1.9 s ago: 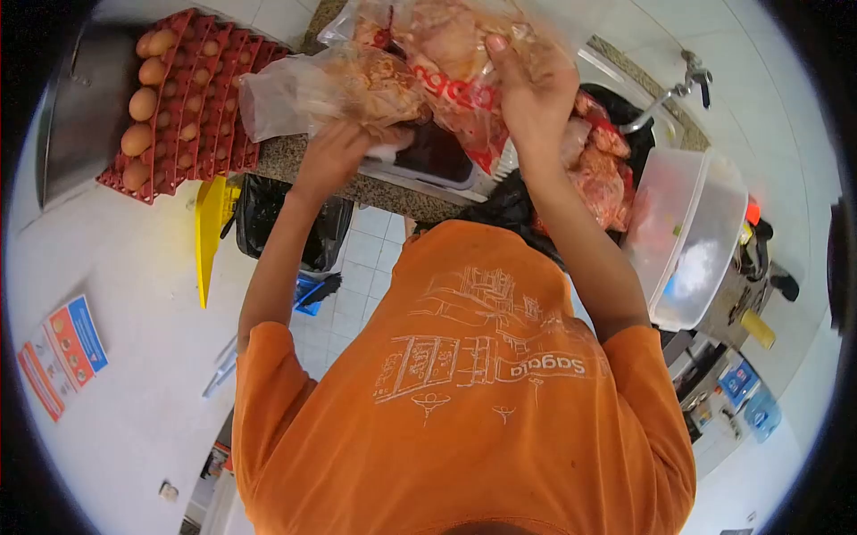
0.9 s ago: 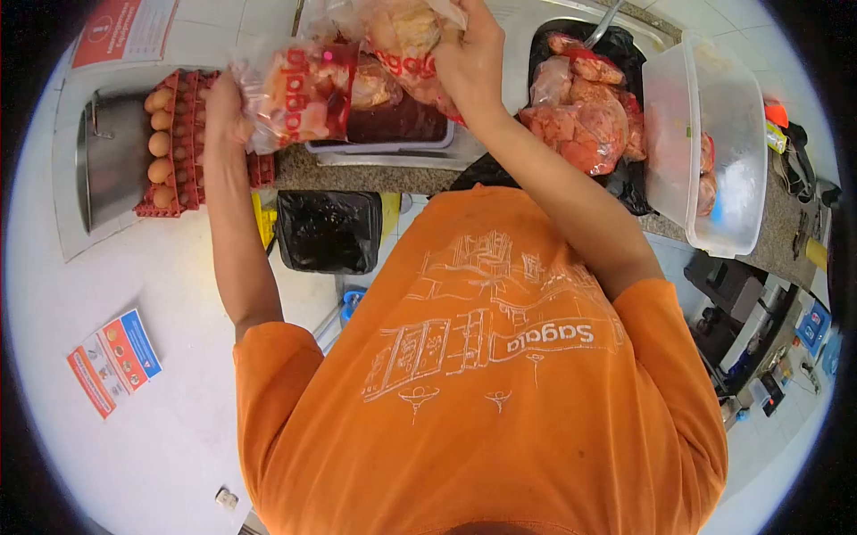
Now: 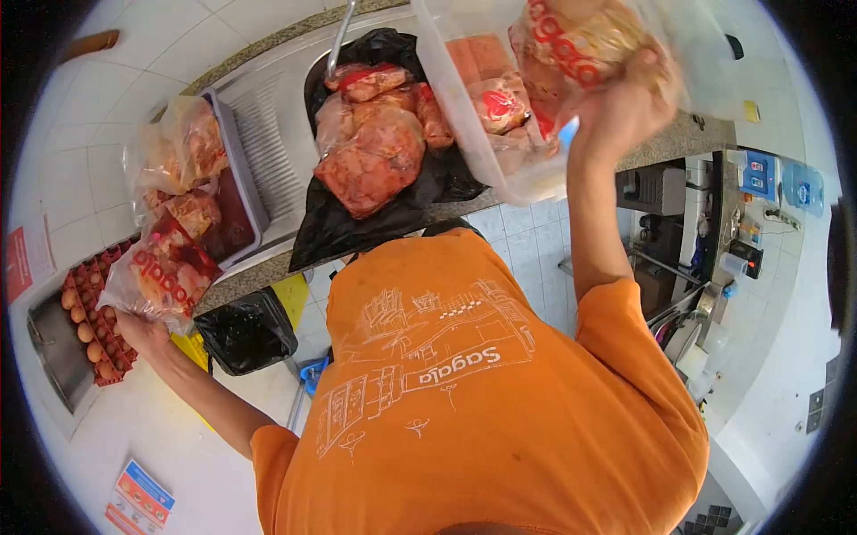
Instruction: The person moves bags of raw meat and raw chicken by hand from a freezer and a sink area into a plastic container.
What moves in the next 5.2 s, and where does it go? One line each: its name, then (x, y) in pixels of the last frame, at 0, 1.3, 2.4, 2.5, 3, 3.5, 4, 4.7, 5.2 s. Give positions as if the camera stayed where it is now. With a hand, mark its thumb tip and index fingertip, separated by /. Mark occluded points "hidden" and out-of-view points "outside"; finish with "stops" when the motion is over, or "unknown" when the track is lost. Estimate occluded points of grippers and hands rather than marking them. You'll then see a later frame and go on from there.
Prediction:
small bag of raw meat with white label: (163, 274) (519, 61) (497, 41) (471, 49) stops
long clear bags of yellowish raw chicken: (191, 211) (191, 211) (191, 211) (191, 211) (192, 218) (165, 239) (85, 278) (54, 282) (113, 248)
left hand: (118, 295)/(124, 276) (533, 84)/(557, 47) (503, 42)/(496, 14) (339, 74)/(330, 60) (160, 242)/(152, 258) (117, 261)/(112, 285) (41, 338)/(33, 328) unknown
right hand: (642, 49)/(643, 38) (612, 109)/(609, 98) (583, 99)/(577, 85) (584, 98)/(581, 84) (310, 128)/(292, 117) (331, 137)/(316, 124) (400, 166)/(390, 153) (447, 193)/(441, 179) (443, 194)/(436, 182)

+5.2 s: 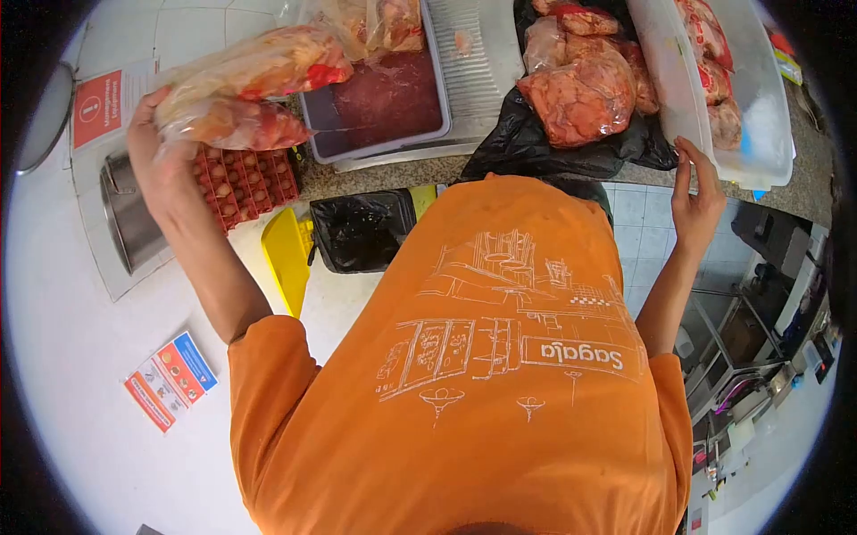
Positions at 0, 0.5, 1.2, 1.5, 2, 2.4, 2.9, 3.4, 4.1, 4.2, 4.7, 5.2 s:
small bag of raw meat with white label: (704, 33) (704, 33) (704, 33) (704, 33) (704, 33) (704, 33) (704, 33) (704, 33) (704, 33) (704, 33) (720, 64) (695, 69)
long clear bags of yellowish raw chicken: (254, 87) (317, 89) (305, 102) (341, 79) (732, 44) (780, 102) (752, 92) (743, 96) (750, 115) (753, 113) (728, 124) (728, 124)
left hand: (164, 95)/(170, 88) (245, 90)/(252, 86) (232, 106)/(241, 98) (224, 86)/(230, 76) outside (766, 64)/(761, 43) (748, 108)/(751, 62) (758, 128)/(732, 70) (764, 141)/(761, 102) (766, 136)/(770, 103) (746, 84)/(737, 63) (724, 67)/(709, 51)
right hand: (684, 154)/(683, 139) (675, 137)/(671, 122) (688, 131)/(684, 115) (766, 174)/(769, 162) (812, 175)/(815, 166) (804, 148)/(807, 137) (788, 133)/(797, 110) (790, 134)/(799, 114) (795, 135)/(802, 120) (799, 138)/(806, 125) (794, 135)/(799, 117) (794, 135)/(801, 117)

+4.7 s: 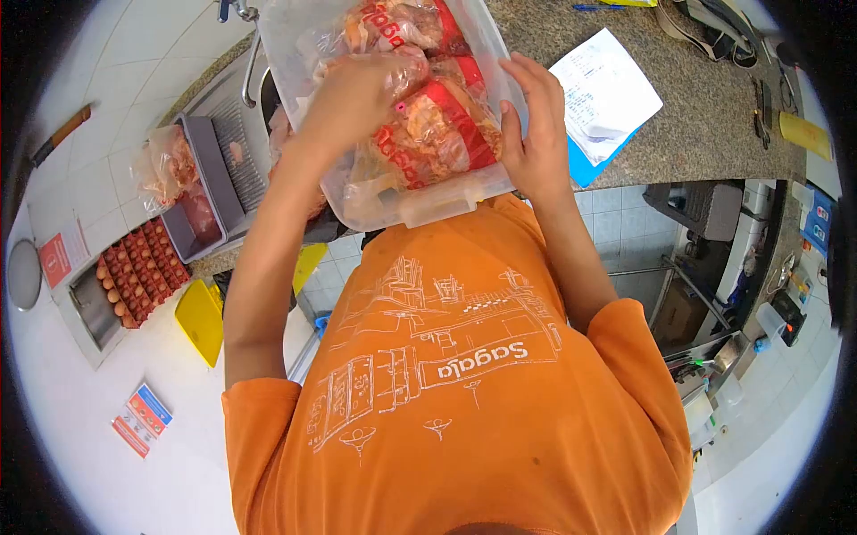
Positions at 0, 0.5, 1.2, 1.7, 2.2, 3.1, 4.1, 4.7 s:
small bag of raw meat with white label: (395, 72) (383, 93) (421, 69) hidden hidden hidden (409, 65) (409, 65)
wide Sagala bags of raw chicken: (167, 163) (167, 163) (167, 163) (167, 163) (167, 163) (167, 163) (110, 209) (131, 210)
left hand: (406, 84)/(400, 60) (392, 76)/(386, 63) (433, 78)/(423, 48) (324, 58)/(323, 50) (236, 229)/(245, 213) (169, 158)/(163, 150) (74, 216)/(80, 218) (100, 213)/(104, 210)
right hand: (513, 101)/(508, 65) (524, 99)/(533, 59) (516, 96)/(518, 60) (493, 99)/(513, 59) (359, 169)/(358, 131) (288, 163)/(278, 130) (318, 199)/(318, 177) (307, 202)/(310, 181)

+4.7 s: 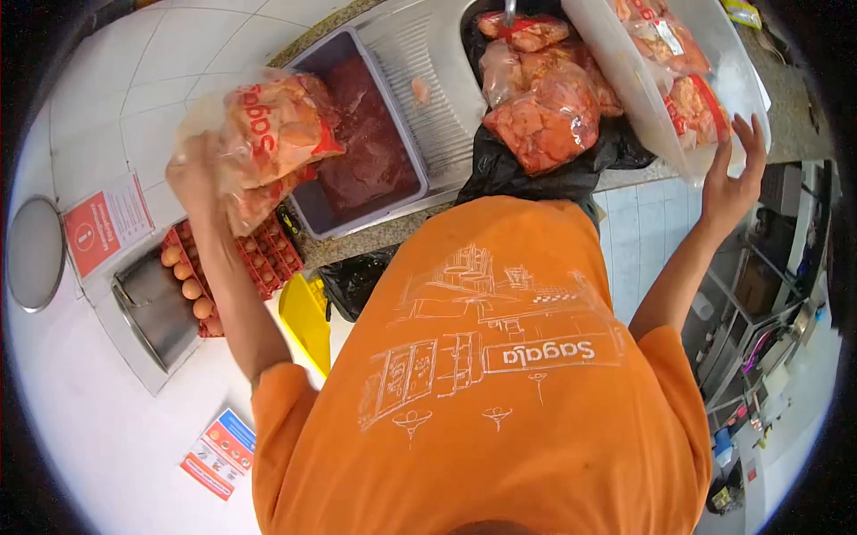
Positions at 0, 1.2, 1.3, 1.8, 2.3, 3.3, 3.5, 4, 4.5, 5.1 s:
wide Sagala bags of raw chicken: (264, 136) (510, 13) outside (670, 27) (697, 51) stops
translucent plastic container: (672, 70) (672, 70) (672, 70) (672, 70) (662, 59) (702, 74) (706, 76) (704, 76) (705, 77) (709, 87)
left hand: (201, 132)/(209, 131) outside unknown
right hand: (724, 134)/(749, 120) (783, 139)/(800, 124) (791, 137)/(806, 121) unknown

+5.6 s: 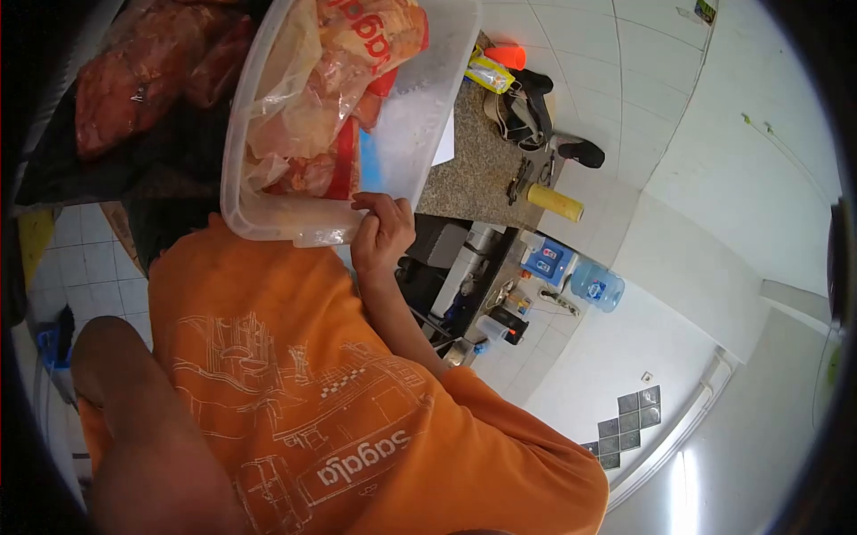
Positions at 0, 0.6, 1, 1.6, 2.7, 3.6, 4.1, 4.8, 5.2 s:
translucent plastic container: (348, 96) (343, 88) (367, 83) (357, 69) stops
right hand: (376, 216)/(360, 203) (382, 215)/(376, 203) (395, 201)/(388, 181) (404, 181)/(406, 162) (355, 124)/(371, 126) stops

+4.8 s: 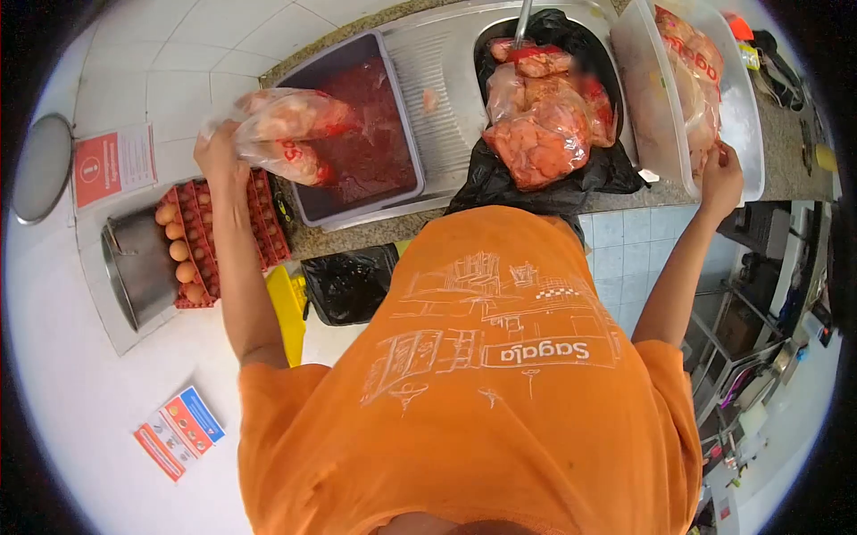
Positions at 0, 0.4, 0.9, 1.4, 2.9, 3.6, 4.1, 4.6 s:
wide Sagala bags of raw chicken: (691, 67) (691, 67) (691, 67) (691, 67) (691, 67) (702, 56) (725, 42) (755, 65)
clear bags of pale raw chicken pieces: (291, 134) (288, 137) (299, 137) (308, 116) (781, 165) (795, 156) (792, 142) (782, 144)
left hand: (236, 123)/(229, 116) (228, 129)/(221, 123) (244, 130)/(244, 129) (242, 117)/(233, 112) (717, 139)/(710, 136) (705, 67)/(662, 14) (709, 19)/(730, 10) (742, 104)/(722, 84)
right hand: (714, 144)/(719, 141) (717, 147)/(721, 142) (718, 145)/(720, 139) (722, 146)/(725, 140) (782, 172)/(782, 165) (745, 164)/(756, 126) (740, 162)/(747, 123) (748, 147)/(743, 119)

